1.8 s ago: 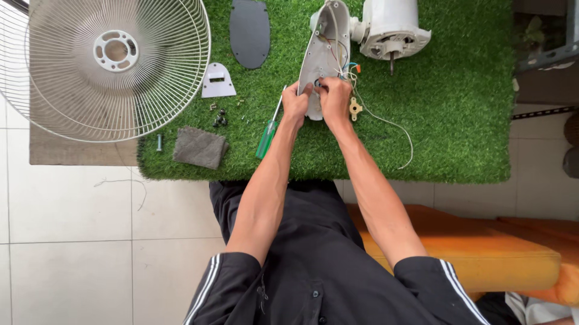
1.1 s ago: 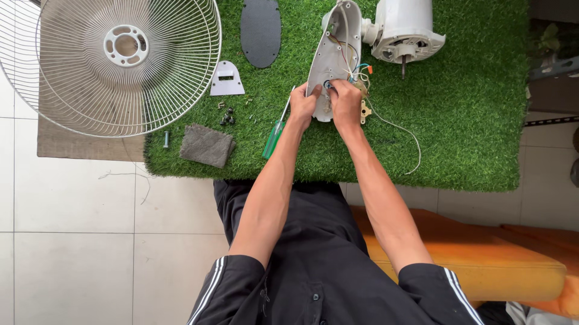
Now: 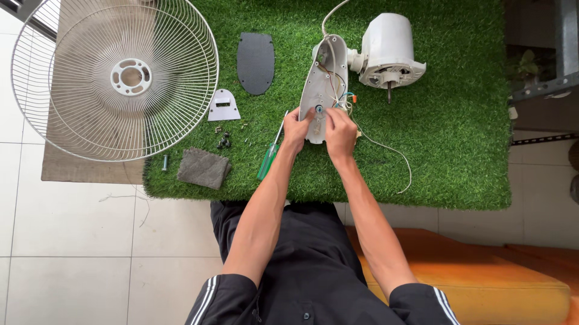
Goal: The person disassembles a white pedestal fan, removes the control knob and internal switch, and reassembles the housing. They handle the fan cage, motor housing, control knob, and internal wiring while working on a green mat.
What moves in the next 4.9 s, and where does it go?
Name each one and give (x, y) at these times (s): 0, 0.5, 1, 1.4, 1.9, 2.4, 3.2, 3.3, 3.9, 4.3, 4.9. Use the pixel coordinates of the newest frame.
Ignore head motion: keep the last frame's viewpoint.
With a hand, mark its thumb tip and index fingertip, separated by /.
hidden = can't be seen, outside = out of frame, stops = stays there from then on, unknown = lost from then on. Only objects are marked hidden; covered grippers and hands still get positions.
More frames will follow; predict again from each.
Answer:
white fan base housing with attached motor: (324, 86) (325, 88) (327, 86) (326, 85) (327, 86) (328, 85) (335, 89) stops
small white plastic switch piece: (316, 127) (316, 127) (319, 130) (324, 115) (322, 113) (321, 110) (326, 113) (326, 112) stops
left hand: (314, 110)/(316, 108) (317, 111)/(315, 107) (316, 111)/(317, 107) (316, 116)/(317, 107) (316, 119)/(317, 108) (315, 122)/(317, 107) (316, 122)/(311, 100) (315, 121)/(311, 99) (312, 121)/(311, 100) (310, 121)/(309, 101) (313, 126)/(313, 102)
right hand: (328, 116)/(328, 108) (331, 123)/(330, 117) (317, 136)/(319, 127) (327, 122)/(328, 115) (324, 114)/(325, 108) (322, 112)/(324, 109) (330, 115)/(331, 110) (329, 114)/(331, 110) (327, 113)/(327, 118) (326, 113)/(325, 116) (323, 118)/(323, 119)

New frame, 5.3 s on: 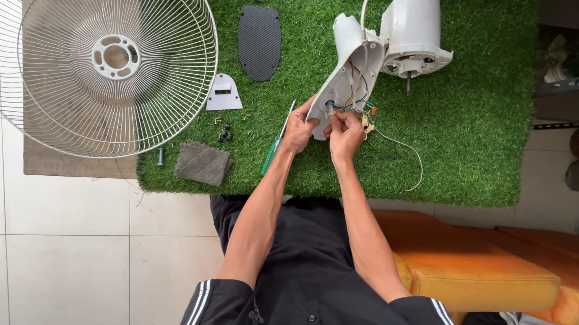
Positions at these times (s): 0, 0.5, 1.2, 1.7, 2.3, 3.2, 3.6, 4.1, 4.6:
white fan base housing with attached motor: (346, 85) (344, 84) (343, 78) (342, 74) (342, 67) (335, 63) stops
small white plastic switch piece: (331, 110) (330, 109) (333, 105) (336, 99) (338, 81) (334, 84) (335, 83) hidden hidden
left hand: (319, 123)/(321, 94) (318, 122)/(320, 96) (325, 121)/(321, 94) (324, 107)/(322, 95) (326, 90)/(327, 89) (334, 78)/(324, 87) (334, 77)/(324, 87) (340, 87)/(334, 89) (338, 95)/(335, 94)
right hand: (333, 115)/(333, 116) (330, 112)/(329, 113) (337, 100)/(334, 109) (339, 94)/(341, 105) (340, 76)/(347, 86) (347, 92)/(341, 86) (347, 97)/(342, 92) (347, 94)/(343, 87) (346, 99)/(341, 93)

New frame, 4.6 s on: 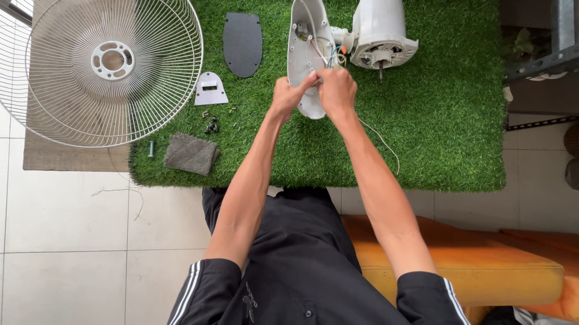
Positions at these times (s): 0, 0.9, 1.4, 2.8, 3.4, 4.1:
white fan base housing with attached motor: (310, 52) (317, 74) (320, 72) (317, 72) stops
yellowish plastic switch cover plate: (345, 118) (348, 114) (318, 101) (315, 98) stops
left hand: (314, 78)/(313, 81) (303, 93)/(306, 89) (304, 95)/(308, 92) (308, 96)/(308, 95) (312, 100)/(308, 95) (315, 102)/(309, 95)
right hand: (322, 82)/(317, 77) (342, 118)/(349, 105) (316, 108)/(323, 94) (309, 106)/(320, 90) (312, 106)/(319, 93) (318, 109)/(322, 97)

